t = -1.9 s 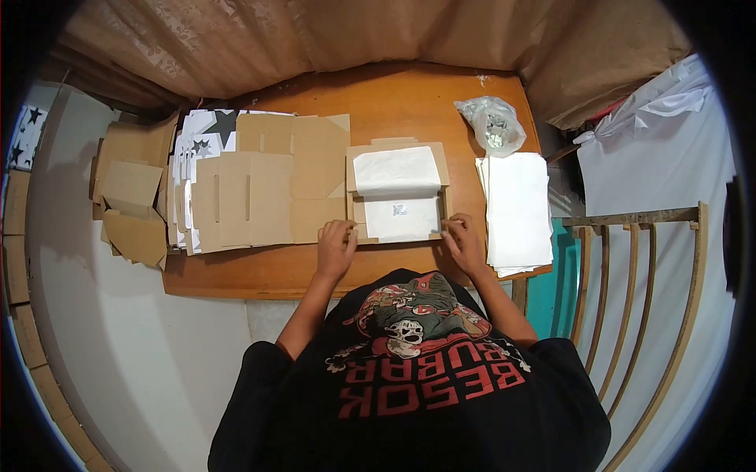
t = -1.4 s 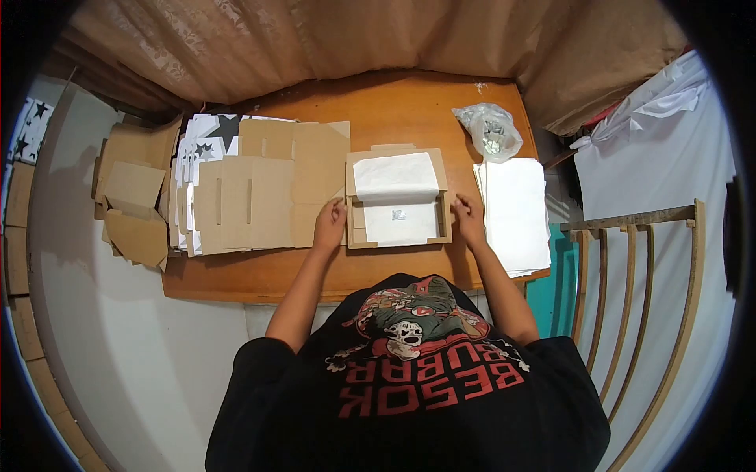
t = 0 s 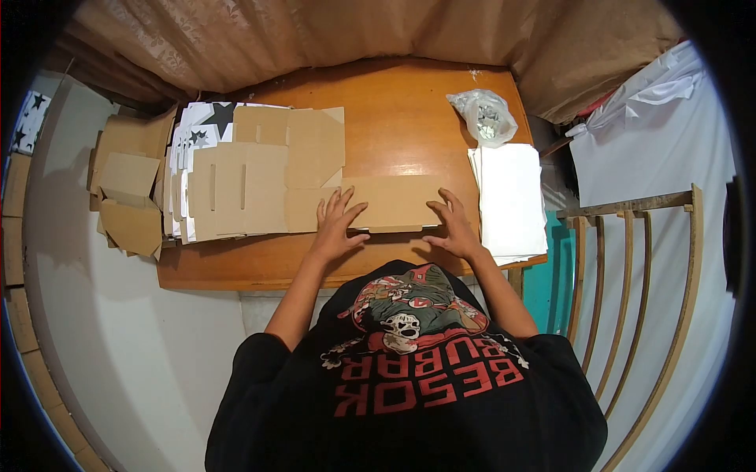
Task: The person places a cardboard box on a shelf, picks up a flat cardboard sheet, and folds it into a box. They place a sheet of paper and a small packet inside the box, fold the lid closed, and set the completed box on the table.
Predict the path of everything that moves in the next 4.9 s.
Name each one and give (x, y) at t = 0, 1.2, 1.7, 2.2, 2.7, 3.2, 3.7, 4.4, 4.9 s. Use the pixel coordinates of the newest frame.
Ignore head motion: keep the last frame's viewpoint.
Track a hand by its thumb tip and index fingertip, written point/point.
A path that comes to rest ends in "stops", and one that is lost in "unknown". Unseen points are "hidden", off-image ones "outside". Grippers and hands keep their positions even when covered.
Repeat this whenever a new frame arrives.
brown cardboard box with paper lining: (393, 204) (392, 201) (393, 201) (397, 216) (402, 215) (395, 212) (304, 133) (221, 156) (145, 303)
left hand: (365, 238)/(363, 204) (367, 222)/(358, 197) (343, 220)/(339, 225) (352, 225)/(362, 236) (392, 243)/(380, 232) (394, 250)/(372, 216) (296, 187)/(270, 156) (242, 256)/(203, 210) (254, 387)/(169, 369)
right hand: (430, 236)/(431, 205) (421, 224)/(432, 202) (438, 182)/(449, 166) (442, 209)/(445, 202) (439, 243)/(444, 247) (424, 254)/(429, 221) (342, 201)/(357, 146) (324, 204)/(299, 162) (272, 276)/(223, 245)

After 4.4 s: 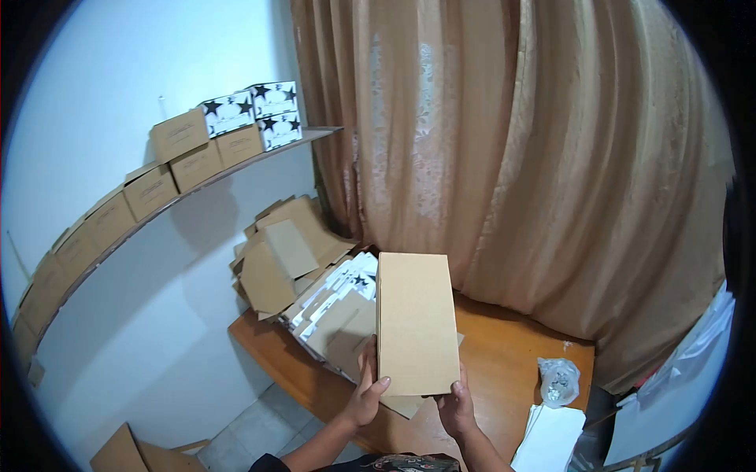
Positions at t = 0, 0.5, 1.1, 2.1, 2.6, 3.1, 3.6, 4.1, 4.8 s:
brown cardboard box with paper lining: (417, 324) (331, 348) (202, 324) (139, 235) (135, 186) (135, 170) (136, 166) (136, 163) (136, 160)
left hand: (390, 381)/(375, 340) (350, 444)/(291, 392) (210, 414)/(164, 375) (124, 310)/(102, 282) (115, 237)/(99, 221) (113, 200)/(103, 190) (112, 191)/(100, 184) (118, 189)/(102, 183) (119, 195)/(108, 181)
right hand: (457, 384)/(447, 357) (422, 398)/(384, 368) (251, 389)/(254, 351) (158, 291)/(170, 247) (153, 223)/(164, 189) (141, 185)/(154, 159) (141, 179)/(152, 153) (134, 181)/(145, 155) (134, 194)/(144, 162)

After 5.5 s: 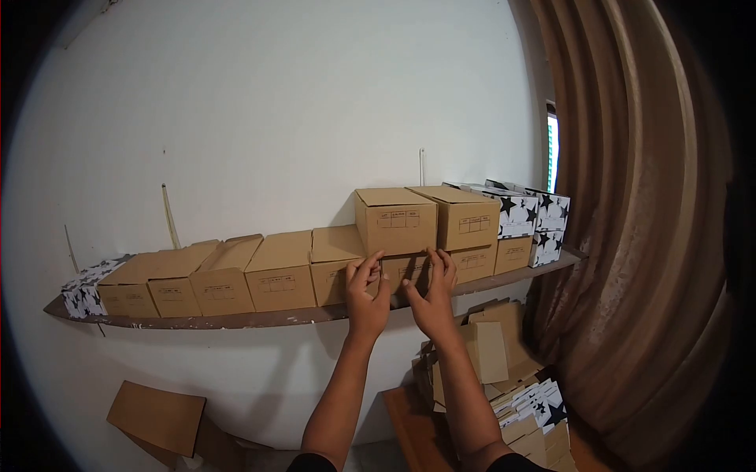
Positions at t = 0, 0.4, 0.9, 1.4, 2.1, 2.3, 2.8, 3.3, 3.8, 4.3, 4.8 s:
foldable brown cardboard box blank: (541, 445) (541, 445) (541, 445) (541, 445) (541, 445) (541, 445) (541, 445) (541, 445) (541, 445) outside outside
left hand: (384, 277)/(382, 254) (396, 354)/(400, 340) (423, 455)/(430, 447) outside outside outside outside unknown
right hand: (408, 284)/(434, 250) (423, 357)/(443, 322) outside/(450, 447) outside outside outside outside unknown

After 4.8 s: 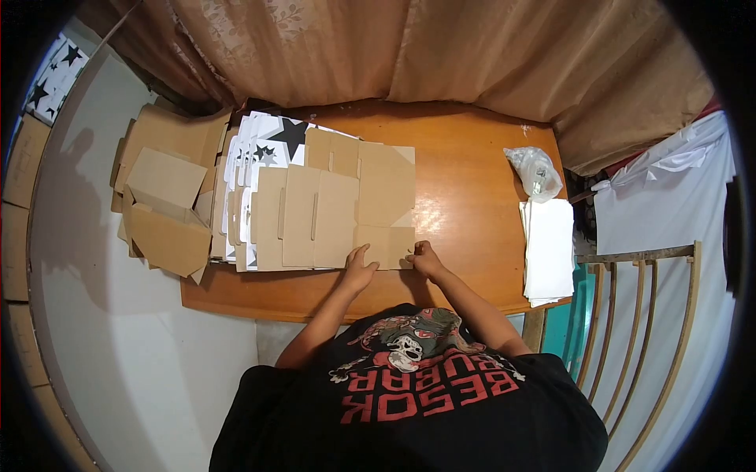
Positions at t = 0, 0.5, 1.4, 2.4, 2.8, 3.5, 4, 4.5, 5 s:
foldable brown cardboard box blank: (353, 206) (355, 206) (391, 205) (429, 224) (439, 218) (455, 227) (448, 226) (453, 229) (440, 229)
left hand: (377, 264)/(367, 244) (377, 262)/(369, 247) (365, 243)/(357, 227) (391, 266)/(384, 247) (416, 252)/(402, 249) (430, 260)/(424, 260) (438, 249)/(418, 241) (422, 266)/(417, 271) (420, 266)/(406, 252)
right hand: (406, 255)/(414, 245) (402, 236)/(402, 241) (416, 231)/(408, 235) (414, 274)/(402, 255) (427, 267)/(419, 250) (472, 265)/(473, 247) (461, 258)/(475, 234) (484, 248)/(491, 229) (470, 244)/(473, 233)

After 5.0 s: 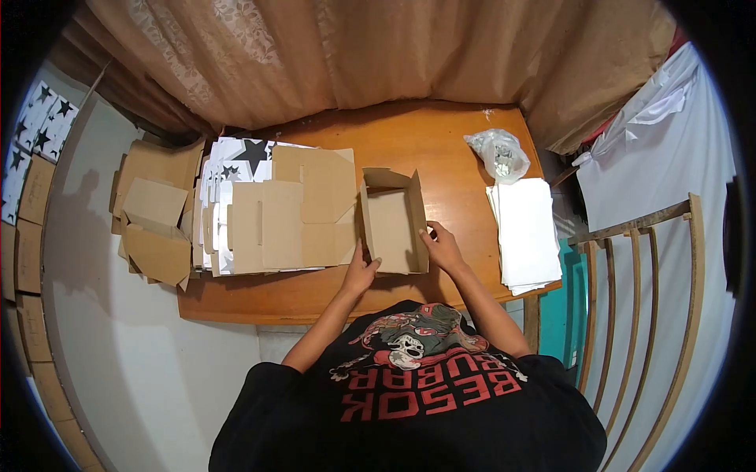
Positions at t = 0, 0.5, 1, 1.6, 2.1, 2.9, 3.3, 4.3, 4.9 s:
foldable brown cardboard box blank: (393, 222) (393, 227) (386, 231) (381, 230) (382, 225) (380, 227) (381, 235) stops
left hand: (379, 260)/(367, 249) (390, 278)/(394, 249) (384, 288)/(377, 237) (385, 280)/(368, 224) (382, 227)/(369, 169) (374, 192)/(360, 168) (375, 204)/(377, 200) (374, 208)/(391, 200) (381, 211)/(390, 204)
right hand: (421, 232)/(427, 222) (419, 233)/(426, 223) (418, 233)/(426, 222) (399, 251)/(417, 223) (398, 262)/(417, 226) (402, 270)/(416, 225) (396, 260)/(422, 222) (400, 240)/(418, 217) (397, 240)/(419, 215)

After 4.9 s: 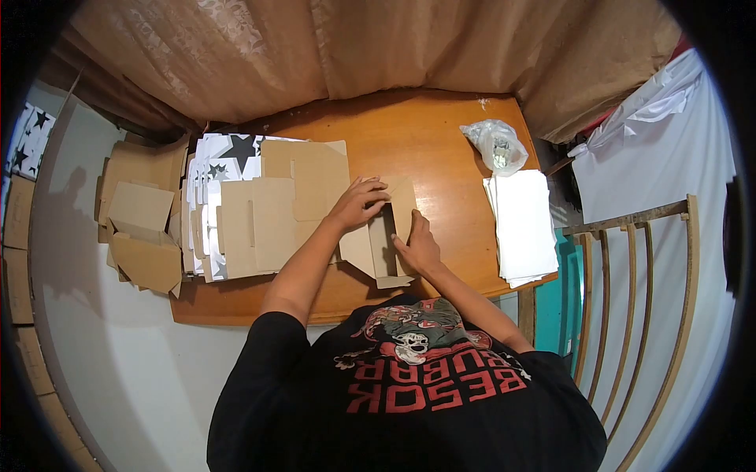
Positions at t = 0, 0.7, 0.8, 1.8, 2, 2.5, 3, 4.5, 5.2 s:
foldable brown cardboard box blank: (382, 231) (389, 232) (390, 233) (388, 233) (388, 232) (392, 228) (394, 223) (399, 227) (401, 214)
left hand: (378, 208)/(388, 201) (386, 232)/(362, 193) (393, 239)/(375, 200) (391, 239)/(377, 204) (389, 253)/(391, 223) (383, 273)/(393, 236) (383, 290)/(394, 255) (388, 254)/(377, 248) (393, 243)/(385, 234)
right hand: (396, 238)/(417, 211) (395, 239)/(419, 214) (396, 239)/(419, 215) (386, 276)/(404, 225) (386, 271)/(405, 220) (391, 263)/(407, 220) (396, 256)/(415, 216) (405, 258)/(415, 215) (411, 244)/(414, 236)

